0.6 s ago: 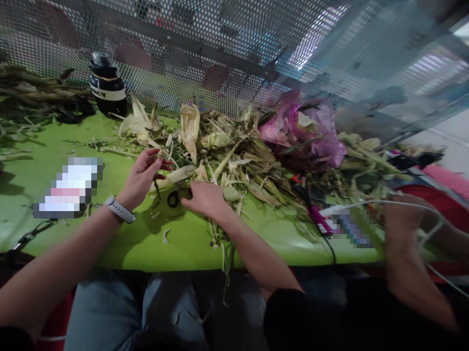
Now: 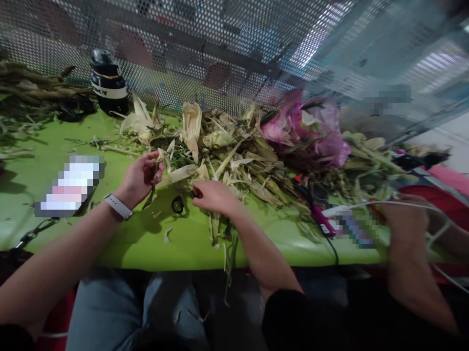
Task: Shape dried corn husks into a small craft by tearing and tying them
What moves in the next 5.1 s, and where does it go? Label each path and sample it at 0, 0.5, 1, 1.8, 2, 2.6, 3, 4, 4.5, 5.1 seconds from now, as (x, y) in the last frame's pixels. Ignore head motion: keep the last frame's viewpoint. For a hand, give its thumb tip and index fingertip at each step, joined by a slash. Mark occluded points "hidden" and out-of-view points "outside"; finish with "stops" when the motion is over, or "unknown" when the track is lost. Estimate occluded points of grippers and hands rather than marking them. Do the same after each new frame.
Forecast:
black-handled scissors: (183, 201) (189, 204) (190, 210) (182, 166) (183, 165) (184, 167) (187, 164) (182, 172) stops
small tied corn husk craft: (158, 166) (154, 165) (151, 159) (153, 154) (155, 154) (160, 156) (161, 156) (155, 151) stops
left hand: (155, 160)/(156, 157) (159, 149)/(157, 155) (155, 145)/(161, 154) (154, 147)/(158, 159) (156, 149)/(161, 160) (163, 152)/(164, 166) (165, 157)/(165, 160) (155, 152)/(156, 154) (157, 152)/(157, 151) (160, 155)/(160, 154)
right hand: (197, 200)/(198, 197) (186, 206)/(203, 195) (199, 218)/(196, 208) (192, 182)/(196, 173) (192, 181)/(196, 172) (191, 181)/(195, 174) (193, 178)/(196, 174) (184, 179)/(188, 187) (188, 175)/(185, 186) (182, 176)/(183, 186)

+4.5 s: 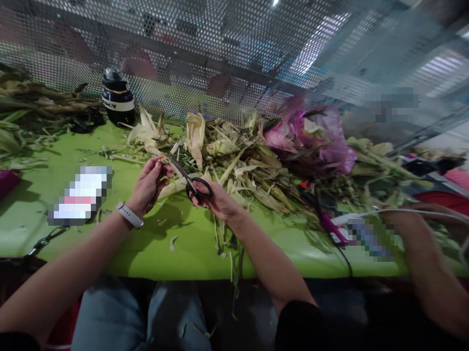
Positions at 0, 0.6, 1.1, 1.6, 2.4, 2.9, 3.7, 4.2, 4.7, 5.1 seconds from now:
black-handled scissors: (188, 179) (186, 179) (198, 171) (213, 167) (219, 165) (249, 155) (206, 175) (193, 192) (191, 187) (192, 185)
small tied corn husk craft: (162, 160) (163, 160) (170, 166) (191, 195) (184, 177) (190, 190) (169, 166) (159, 156) (161, 159) (167, 161)
left hand: (163, 162)/(164, 160) (166, 164)/(167, 163) (171, 169)/(172, 168) (189, 192)/(187, 198) (179, 177)/(179, 188) (187, 190)/(186, 195) (169, 165)/(172, 164) (160, 158)/(163, 157) (163, 160)/(165, 159) (168, 163)/(170, 163)
right hand: (194, 183)/(191, 194) (188, 184)/(189, 194) (204, 175)/(199, 184) (217, 163)/(198, 175) (227, 161)/(210, 170) (254, 153)/(238, 160) (201, 183)/(204, 181) (189, 202)/(196, 198) (189, 196)/(196, 193) (189, 194)/(196, 187)

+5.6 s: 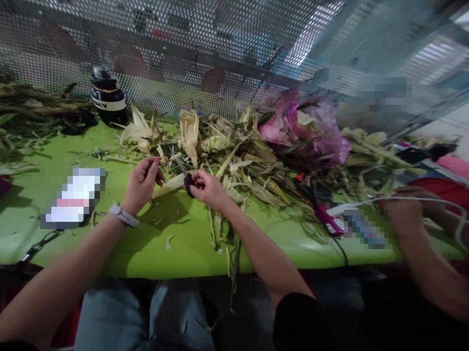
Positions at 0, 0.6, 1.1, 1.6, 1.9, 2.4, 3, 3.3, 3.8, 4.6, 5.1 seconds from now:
left hand: (161, 163)/(162, 163) (162, 162)/(163, 165) (164, 163)/(165, 166) (158, 161)/(160, 160) (160, 165)/(156, 149) (160, 167)/(137, 136) (159, 168)/(156, 156) (158, 170)/(156, 158) (159, 171)/(158, 160) (168, 169)/(167, 163) (167, 168)/(167, 170)
right hand: (184, 188)/(193, 184) (182, 190)/(192, 181) (184, 185)/(197, 183) (185, 187)/(196, 180) (183, 188)/(194, 182) (183, 187)/(187, 196) (181, 182)/(185, 194) (180, 183)/(184, 193) (178, 185)/(186, 190) stops

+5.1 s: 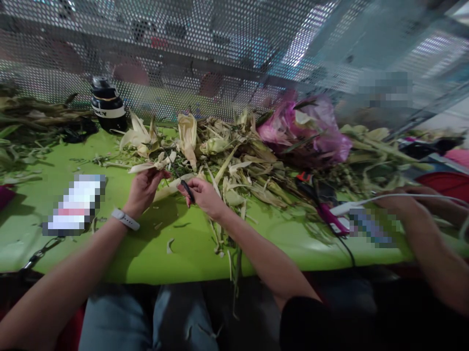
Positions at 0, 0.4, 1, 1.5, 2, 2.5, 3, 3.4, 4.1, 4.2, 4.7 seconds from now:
black-handled scissors: (184, 186) (189, 179) (189, 181) (186, 180) (183, 183) (183, 182) (186, 183) (192, 180) (193, 185) stops
small tied corn husk craft: (158, 166) (157, 163) (144, 159) (154, 163) (158, 167) (158, 167) (158, 167) (155, 165) (166, 174) stops
left hand: (166, 173)/(166, 174) (158, 170)/(161, 177) (141, 155)/(148, 165) (154, 164)/(159, 175) (158, 170)/(158, 174) (159, 170)/(158, 173) (157, 170)/(155, 174) (153, 164)/(155, 169) (164, 173)/(165, 180) stops
right hand: (175, 187)/(185, 192) (181, 180)/(189, 189) (197, 182)/(190, 195) (188, 181)/(186, 194) (178, 186)/(182, 194) (179, 186)/(183, 193) (180, 185)/(188, 190) (184, 187)/(194, 186) (187, 195)/(197, 192) stops

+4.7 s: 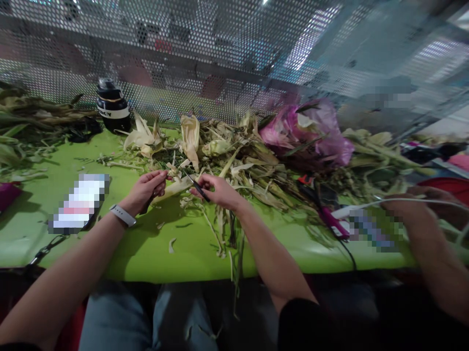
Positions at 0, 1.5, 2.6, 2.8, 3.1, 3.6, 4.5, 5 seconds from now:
black-handled scissors: (196, 185) (195, 184) (185, 206) (181, 212) (184, 210) stops
small tied corn husk craft: (170, 175) (170, 173) (160, 164) (168, 168) (183, 181) (183, 182) (184, 182) (187, 181)
left hand: (168, 174)/(170, 180) (168, 174)/(167, 179) (163, 172)/(156, 164) (170, 178)/(165, 170) (182, 192)/(181, 185) (184, 191)/(182, 187) (184, 196)/(190, 192) (182, 186)/(187, 181)
right hand: (190, 194)/(199, 192) (190, 192)/(200, 191) (192, 212)/(193, 206) (186, 208)/(188, 203) (190, 181)/(188, 182) (188, 187)/(188, 193) (186, 184)/(193, 192) (188, 182)/(192, 186)

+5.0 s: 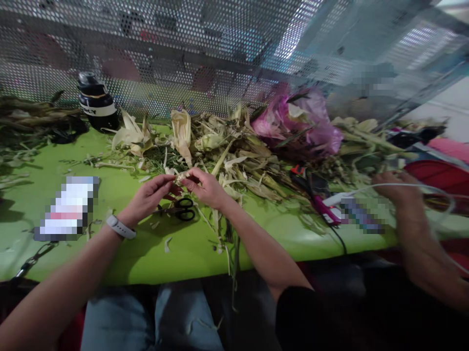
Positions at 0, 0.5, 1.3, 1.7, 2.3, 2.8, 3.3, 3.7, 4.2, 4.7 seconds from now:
black-handled scissors: (177, 209) (177, 209) (177, 209) (177, 209) (178, 213) (178, 213) (183, 181) (183, 181) (182, 181) (180, 182)
small tied corn husk craft: (180, 179) (173, 180) (176, 177) (177, 179) (151, 167) (145, 163) (141, 162) (142, 164) (145, 164) (151, 166)
left hand: (174, 185)/(179, 179) (178, 186)/(174, 186) (175, 186)/(172, 173) (167, 176)/(167, 166) (152, 165)/(145, 162) (145, 164)/(142, 160) (140, 161)/(135, 159) (144, 164)/(138, 161) (147, 165)/(142, 162) (152, 168)/(146, 164)
right hand: (180, 181)/(185, 184) (179, 186)/(180, 188) (185, 178)/(185, 182) (188, 179)/(188, 182) (186, 213)/(181, 203) (193, 218)/(190, 213) (188, 196)/(197, 188) (186, 194)/(195, 187) (184, 195)/(194, 187) (180, 195)/(191, 188)

